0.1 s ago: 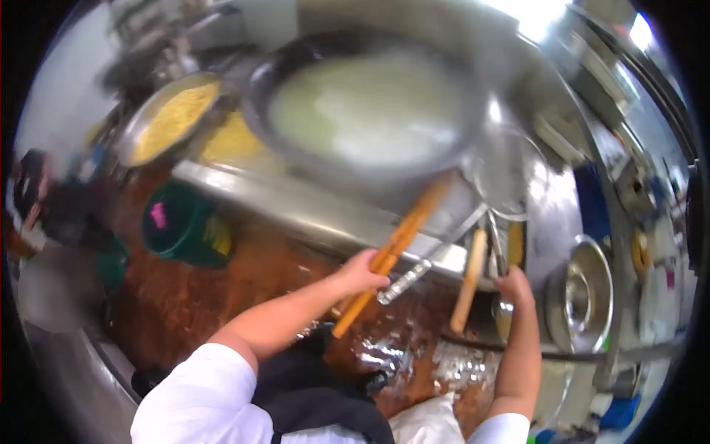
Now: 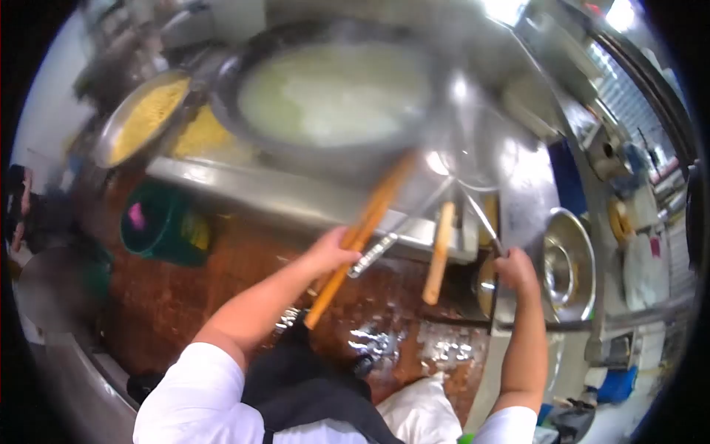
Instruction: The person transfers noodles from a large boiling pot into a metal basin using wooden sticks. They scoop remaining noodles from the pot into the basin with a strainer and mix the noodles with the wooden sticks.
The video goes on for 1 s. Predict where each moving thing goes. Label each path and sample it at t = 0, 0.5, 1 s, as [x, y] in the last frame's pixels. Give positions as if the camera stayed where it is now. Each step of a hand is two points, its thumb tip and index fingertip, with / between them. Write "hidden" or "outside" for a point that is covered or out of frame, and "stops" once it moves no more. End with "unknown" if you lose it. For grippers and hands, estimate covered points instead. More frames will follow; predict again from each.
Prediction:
long-handled metal ladle: [472, 205] [547, 246] [231, 161]
left hand: [358, 255]/[352, 229] [333, 238]/[333, 247] [266, 335]/[271, 339]
right hand: [501, 260]/[505, 256] [638, 318]/[636, 282] [275, 206]/[276, 180]

